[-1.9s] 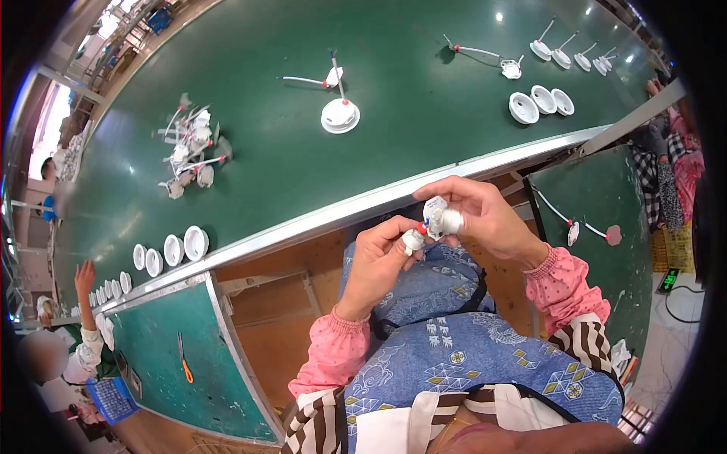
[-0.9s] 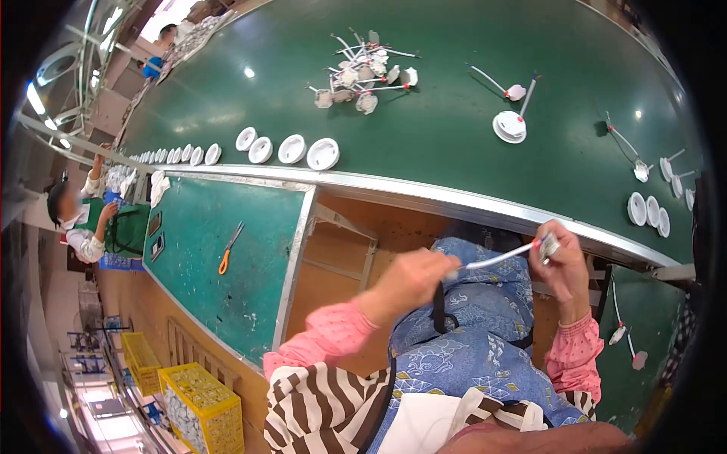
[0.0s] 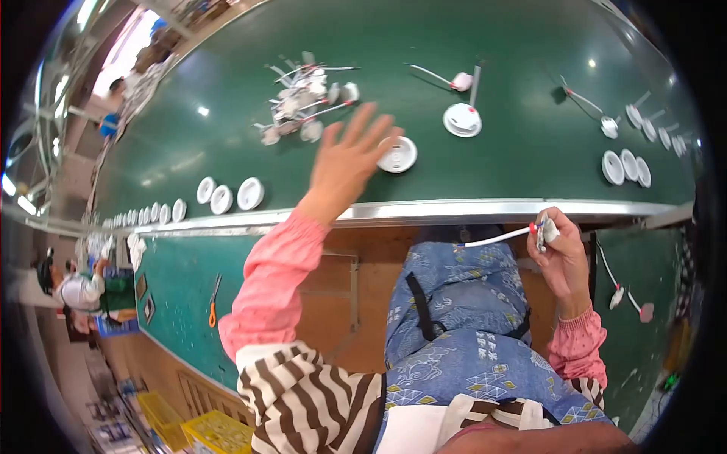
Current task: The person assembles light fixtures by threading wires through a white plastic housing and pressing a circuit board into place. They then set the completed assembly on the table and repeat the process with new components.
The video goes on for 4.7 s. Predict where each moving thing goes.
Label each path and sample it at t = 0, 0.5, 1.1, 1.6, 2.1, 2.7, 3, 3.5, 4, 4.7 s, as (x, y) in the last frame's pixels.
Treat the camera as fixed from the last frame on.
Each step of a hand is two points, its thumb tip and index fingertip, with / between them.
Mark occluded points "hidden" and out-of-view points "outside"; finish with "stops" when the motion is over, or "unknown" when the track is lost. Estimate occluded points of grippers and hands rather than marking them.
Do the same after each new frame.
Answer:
LED circuit board with white wire: (543, 232) (540, 205) (515, 239) (495, 238) (494, 245) (501, 264) (500, 274) (508, 286) (515, 298) (501, 288)
round white plastic housing: (396, 154) (411, 159) (472, 208) (490, 235) (490, 248) (497, 251) (499, 266) (502, 267) (507, 294) (492, 288)
left hand: (361, 162)/(398, 130) (415, 181)/(397, 138) (462, 230)/(475, 179) (479, 257)/(503, 202) (481, 257)/(509, 212) (484, 270)/(488, 260) (485, 279)/(490, 268) (483, 284)/(489, 281) (480, 300)/(490, 300) (461, 297)/(472, 293)
right hand: (550, 224)/(541, 220) (549, 199)/(541, 189) (519, 235)/(515, 228) (508, 245)/(506, 233) (506, 250)/(505, 238) (518, 269)/(515, 257) (522, 280)/(521, 271) (508, 298)/(518, 292) (500, 312)/(496, 279) (485, 312)/(477, 278)

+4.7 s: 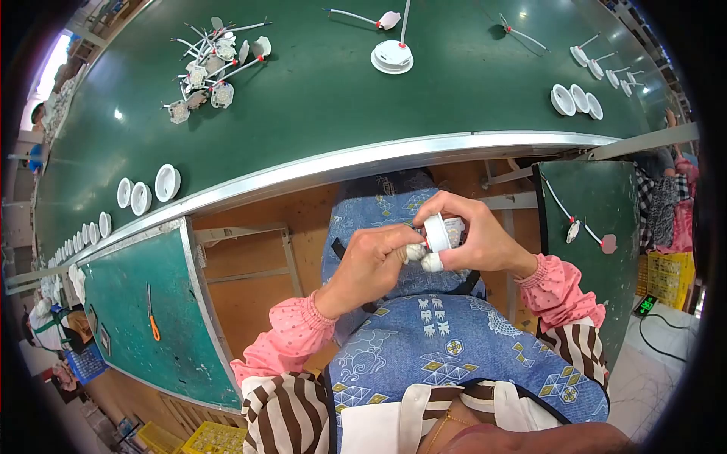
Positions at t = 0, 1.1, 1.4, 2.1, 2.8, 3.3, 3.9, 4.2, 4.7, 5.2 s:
LED circuit board with white wire: (453, 233) (423, 215) (423, 222) (422, 203) (421, 212) (419, 223) (416, 214) (416, 221) (480, 207) hidden
round white plastic housing: (442, 234) (421, 214) (421, 223) (420, 205) (417, 215) (418, 227) (414, 216) (414, 223) (469, 212) (539, 63)
bunch of wired LED circuit boards: (209, 66) (209, 66) (209, 66) (209, 66) (209, 66) (209, 66) (209, 66) (209, 66) (209, 66) (221, 41)
left hand: (408, 250)/(420, 243) (415, 228)/(408, 200) (412, 230)/(411, 205) (410, 216)/(399, 179) (412, 215)/(417, 188) (406, 223)/(412, 195) (409, 224)/(407, 194) (403, 222)/(409, 195) (427, 245)/(426, 171) (248, 77)/(226, 33)
right hand: (440, 262)/(422, 226) (448, 213)/(451, 206) (444, 217)/(443, 196) (434, 201)/(433, 189) (432, 209)/(433, 200) (429, 216)/(427, 205) (428, 207)/(428, 196) (425, 213)/(425, 207) (482, 204)/(476, 185) (538, 67)/(537, 51)

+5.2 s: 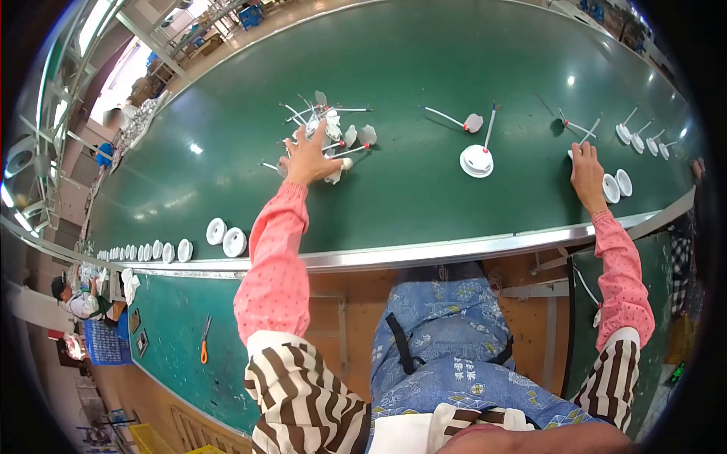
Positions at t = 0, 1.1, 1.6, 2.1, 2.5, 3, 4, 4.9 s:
bunch of wired LED circuit boards: (320, 129) (339, 131) (353, 82) (636, 200) (637, 351) (642, 348) (632, 330) (632, 330)
LED circuit board with white wire: hidden hidden hidden hidden hidden hidden (405, 147) (485, 238)
left hand: (342, 167)/(324, 122) (338, 131)/(342, 111) (354, 72)/(360, 49) (646, 202)/(662, 182) (634, 350)/(644, 352) (635, 353)/(644, 353) (395, 167)/(392, 163) (469, 255)/(477, 264)
right hand: (576, 162)/(575, 147) (555, 240)/(546, 224) (569, 288)/(565, 272) (565, 354)/(570, 348) (553, 383)/(560, 374) (562, 374)/(565, 365) (443, 156)/(439, 143) (492, 234)/(483, 227)

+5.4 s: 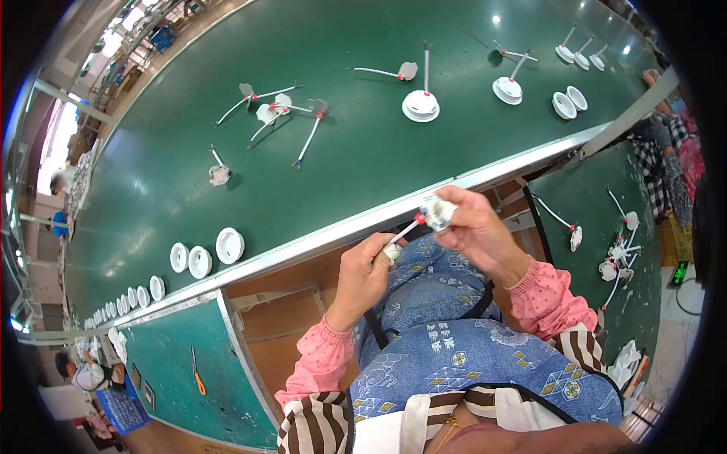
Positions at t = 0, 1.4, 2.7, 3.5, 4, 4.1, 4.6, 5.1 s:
round white plastic housing: (229, 245) (463, 150) (540, 112) stops
round white plastic housing: (200, 262) (200, 262) (200, 262) (364, 191) (366, 193) (372, 196) (403, 214) (411, 229)
LED circuit board with white wire: (436, 212) (527, 201) (468, 186) (434, 198) (437, 210) (430, 215) (401, 221) (421, 229)
left hand: (393, 248)/(401, 243) (473, 168)/(458, 122) (297, 214)/(271, 178) (370, 217)/(338, 170) (375, 221)/(339, 175) (380, 223)/(347, 176) (410, 239)/(385, 191) (406, 257)/(377, 193)
right hand: (441, 209)/(428, 204) (538, 206)/(523, 185) (476, 188)/(464, 172) (440, 193)/(433, 181) (443, 209)/(437, 195) (435, 215)/(433, 200) (418, 227)/(413, 213) (432, 233)/(429, 221)

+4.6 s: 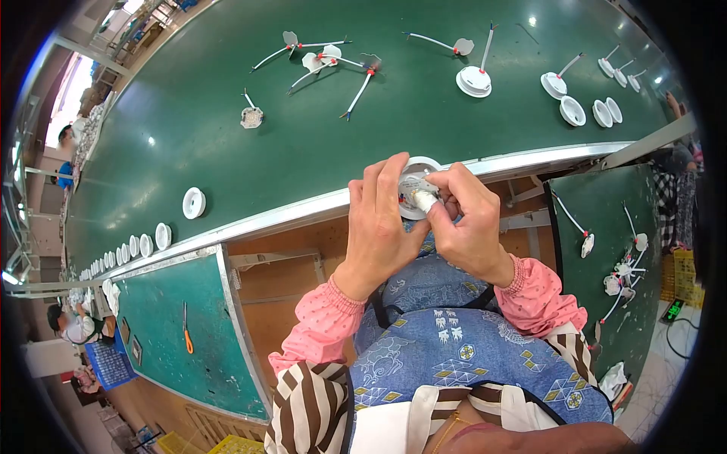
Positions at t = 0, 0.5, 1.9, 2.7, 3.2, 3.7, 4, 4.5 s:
round white plastic housing: (418, 187) (453, 200) (428, 246) (423, 235) (412, 224) (415, 231) (422, 238) (419, 231)
LED circuit board with white wire: (418, 192) (437, 204) hidden (441, 237) (419, 231) (417, 231) (423, 236) (419, 228)
left hand: (423, 213)/(405, 158) (417, 232)/(396, 159) (406, 266)/(420, 265) (397, 252)/(410, 234) (408, 247)/(401, 215) (408, 240)/(405, 219) (414, 241)/(414, 222) (408, 242)/(401, 211)
right hand: (434, 202)/(431, 185) (449, 210)/(447, 196) (436, 273)/(420, 235) (428, 260)/(412, 210) (451, 238)/(442, 214) (439, 228)/(439, 211) (439, 232)/(427, 214) (431, 229)/(429, 213)

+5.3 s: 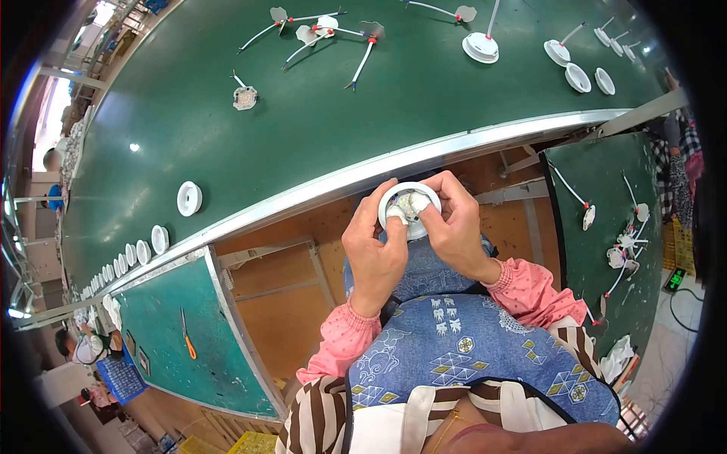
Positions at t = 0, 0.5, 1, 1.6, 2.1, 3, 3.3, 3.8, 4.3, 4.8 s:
round white plastic housing: (409, 210) (423, 199) (451, 202) (444, 209) (536, 79) (546, 51) stops
round white plastic housing: (189, 199) (189, 199) (189, 199) (189, 199) (189, 199) (189, 199) (189, 199) (189, 199) (189, 199) (215, 174)
LED circuit board with white wire: (409, 207) (425, 198) hidden hidden hidden hidden hidden hidden hidden hidden
LED circuit board with white wire: (466, 14) (466, 14) (466, 14) (466, 14) (466, 14) (471, 21) (468, 133) (440, 180) (470, 168) (490, 139)
left hand: (393, 215)/(391, 185) (400, 217)/(399, 178) (418, 221)/(424, 208) (411, 210)/(423, 202) (530, 67)/(532, 61) (463, 25)/(465, 21) (460, 135)/(466, 142) (413, 181)/(423, 177) (378, 253)/(387, 243) (223, 189)/(198, 164)
right hand: (421, 203)/(418, 194) (427, 191)/(424, 186) (464, 183)/(432, 167) (445, 183)/(430, 196) (555, 172)/(539, 160) (520, 152)/(512, 145) (511, 139)/(490, 119) (467, 178)/(454, 177) (466, 174)/(454, 165) (486, 155)/(472, 133)

